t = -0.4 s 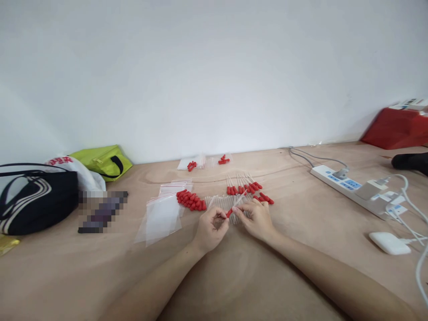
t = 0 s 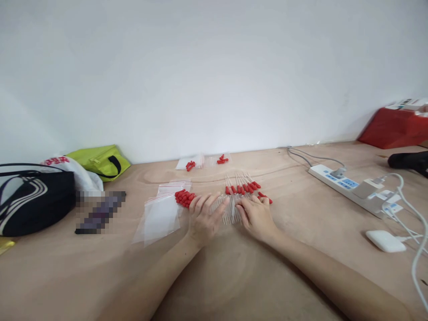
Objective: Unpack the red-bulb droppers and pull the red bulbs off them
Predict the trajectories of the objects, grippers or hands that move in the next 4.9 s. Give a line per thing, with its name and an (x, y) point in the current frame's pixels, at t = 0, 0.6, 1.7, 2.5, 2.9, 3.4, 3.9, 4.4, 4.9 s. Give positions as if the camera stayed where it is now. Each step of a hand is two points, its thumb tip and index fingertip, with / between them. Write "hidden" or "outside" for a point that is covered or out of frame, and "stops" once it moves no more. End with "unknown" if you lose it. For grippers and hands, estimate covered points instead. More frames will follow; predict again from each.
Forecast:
red dropper bulb: (229, 219) (230, 228) (258, 198) hidden hidden hidden hidden hidden hidden
clear glass dropper tube: (226, 200) (222, 227) (218, 200) hidden hidden hidden hidden hidden hidden
red dropper bulb: (227, 191) (227, 191) (227, 191) (227, 191) (227, 185) (224, 185) (233, 219) (233, 224) (255, 195)
clear glass dropper tube: hidden hidden hidden hidden hidden (214, 183) (225, 217) (224, 224) (209, 199)
left hand: (222, 212)/(229, 203) (216, 226)/(220, 230) (215, 209)/(220, 207) (226, 184)/(222, 189) (223, 183)/(225, 186) (210, 184)/(213, 185) (220, 219)/(227, 217) (221, 222)/(224, 225) (205, 209)/(213, 197)
right hand: (239, 206)/(238, 211) (230, 230)/(235, 230) (258, 197)/(261, 197) (260, 194)/(259, 196) (260, 194)/(258, 196) (257, 197)/(255, 196) (233, 221)/(231, 218) (234, 223)/(234, 224) (259, 198)/(252, 193)

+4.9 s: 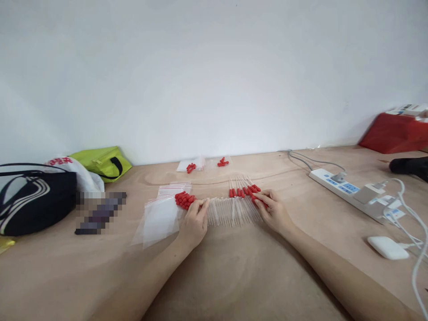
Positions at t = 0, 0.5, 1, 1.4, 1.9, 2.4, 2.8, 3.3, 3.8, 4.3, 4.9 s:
red dropper bulb: (231, 193) (231, 193) (231, 193) (231, 193) (229, 190) (238, 214) (234, 218) (254, 207) (269, 193) (260, 199) hidden
clear glass dropper tube: hidden hidden (232, 182) (232, 182) (227, 180) (227, 203) (226, 218) (205, 216) (219, 200) (222, 208) hidden
left hand: (205, 211)/(213, 200) (208, 209)/(212, 212) (219, 216)/(215, 209) (225, 197)/(222, 198) (230, 186)/(228, 192) (231, 212)/(229, 216) (224, 219)/(227, 220) (202, 217)/(205, 218) (215, 205)/(222, 200) (229, 216)/(226, 217) (237, 191)/(233, 197)
right hand: (259, 201)/(252, 196) (255, 202)/(255, 201) (252, 203)/(252, 202) (254, 202)/(253, 203) (258, 200)/(256, 203) (238, 217)/(235, 213) (241, 219)/(234, 217) (257, 209)/(249, 207) (266, 195)/(267, 193) (261, 198)/(263, 199) (265, 195)/(264, 199)

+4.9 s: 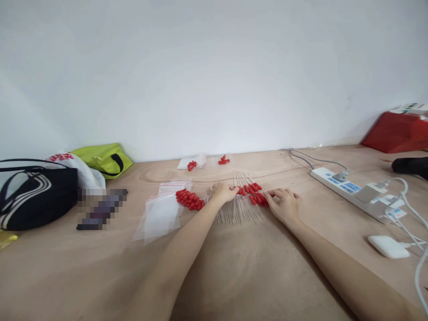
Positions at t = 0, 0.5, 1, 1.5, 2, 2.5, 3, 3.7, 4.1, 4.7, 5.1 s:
red dropper bulb: (236, 190) (229, 189) (226, 218) (224, 228) (183, 199) (197, 194) hidden hidden hidden hidden hidden
clear glass dropper tube: (235, 180) (232, 179) (237, 218) (233, 227) (238, 199) (229, 204) hidden hidden hidden hidden hidden
left hand: (238, 189)/(233, 195) (227, 193)/(227, 197) (228, 220)/(228, 217) (223, 227)/(220, 231) (184, 206)/(189, 197) (202, 194)/(201, 191) (204, 207)/(203, 198) (199, 215)/(200, 209) (202, 214)/(204, 211) (202, 214)/(203, 216) (201, 213)/(203, 210)
right hand: (266, 193)/(265, 197) (260, 196)/(259, 196) (242, 217)/(239, 215) (241, 226)/(240, 226) (244, 203)/(238, 199) (228, 208)/(227, 207) (221, 216)/(224, 206) (255, 184)/(255, 188) (254, 184)/(257, 184) (273, 180)/(273, 180) (270, 184)/(268, 185)

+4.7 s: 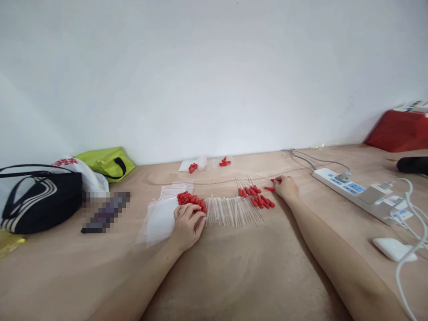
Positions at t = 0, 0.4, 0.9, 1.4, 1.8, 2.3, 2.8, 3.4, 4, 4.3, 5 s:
red dropper bulb: (274, 180) (269, 183) (237, 206) (235, 215) (235, 215) (248, 204) (268, 187) (263, 193) hidden hidden hidden
clear glass dropper tube: hidden (263, 178) (230, 207) (227, 214) (227, 215) (214, 206) (221, 199) (226, 207) hidden hidden hidden
clear glass dropper tube: hidden hidden hidden hidden hidden hidden hidden hidden hidden (255, 180) (244, 178)
left hand: (203, 217)/(204, 218) (202, 215)/(204, 213) (228, 209)/(229, 207) (223, 213)/(225, 215) (222, 213)/(224, 216) (213, 208)/(215, 208) (217, 205)/(225, 200) (234, 221)/(232, 210) (224, 216)/(226, 216) (224, 215)/(225, 216) (222, 213)/(224, 207)
right hand: (275, 181)/(274, 181) (271, 185)/(269, 187) (241, 208)/(236, 204) (239, 214)/(236, 214) (242, 216)/(236, 216) (249, 207)/(246, 206) (267, 190)/(268, 187) (261, 196)/(266, 197) (264, 185)/(260, 183) (262, 185)/(263, 188) (253, 185)/(256, 192)

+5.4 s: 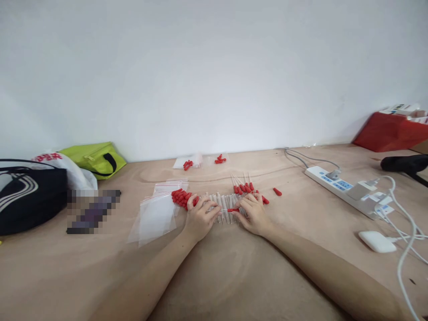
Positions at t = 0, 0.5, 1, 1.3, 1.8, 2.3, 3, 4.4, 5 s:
red dropper bulb: (232, 210) (241, 206) (259, 185) (264, 187) (263, 193) hidden hidden hidden hidden
clear glass dropper tube: (223, 210) (207, 208) (201, 198) (205, 197) (208, 199) hidden hidden hidden hidden
red dropper bulb: hidden hidden hidden hidden hidden hidden (254, 182) (233, 216) (265, 182)
clear glass dropper tube: hidden hidden hidden hidden hidden hidden (251, 173) (223, 217) (221, 193)
left hand: (219, 210)/(222, 209) (205, 207)/(206, 212) (198, 205)/(203, 198) (200, 205)/(209, 201) (209, 203)/(211, 200) (201, 227)/(198, 214) (202, 219)/(199, 216) (218, 215)/(219, 219) (213, 203)/(223, 194)
right hand: (234, 212)/(235, 211) (243, 208)/(242, 209) (262, 189)/(260, 186) (265, 189)/(267, 190) (263, 191)/(265, 195) (264, 188)/(264, 191) (254, 178)/(256, 184) (234, 216)/(236, 217) (269, 185)/(265, 180)

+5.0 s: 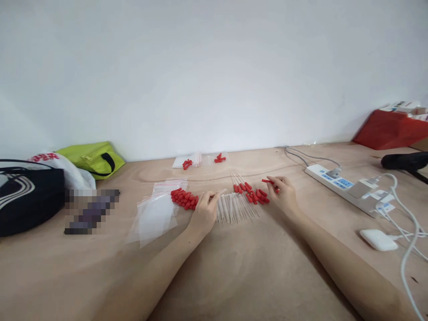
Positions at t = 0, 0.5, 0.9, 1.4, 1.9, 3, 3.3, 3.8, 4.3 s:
red dropper bulb: (265, 181) (272, 190) (270, 190) hidden hidden hidden hidden hidden hidden
clear glass dropper tube: (221, 193) (228, 205) hidden hidden hidden hidden hidden hidden hidden
red dropper bulb: hidden hidden hidden (249, 186) (248, 177) (230, 216) (230, 218) (250, 207) (270, 180)
clear glass dropper tube: hidden hidden hidden (243, 178) (239, 172) (222, 216) (222, 217) (204, 208) (212, 193)
left hand: (213, 202)/(223, 193) (236, 215)/(235, 213) (224, 220)/(222, 214) (209, 209)/(210, 210) (208, 209)/(210, 207) (220, 215)/(223, 216) (219, 216)/(223, 218) (206, 211)/(210, 213) (202, 204)/(209, 192)
right hand: (270, 184)/(266, 179) (267, 189)/(269, 192) (269, 188)/(269, 190) (250, 183)/(254, 188) (251, 180)/(252, 185) (234, 215)/(231, 216) (235, 217)/(232, 220) (249, 207)/(246, 210) (275, 184)/(273, 179)

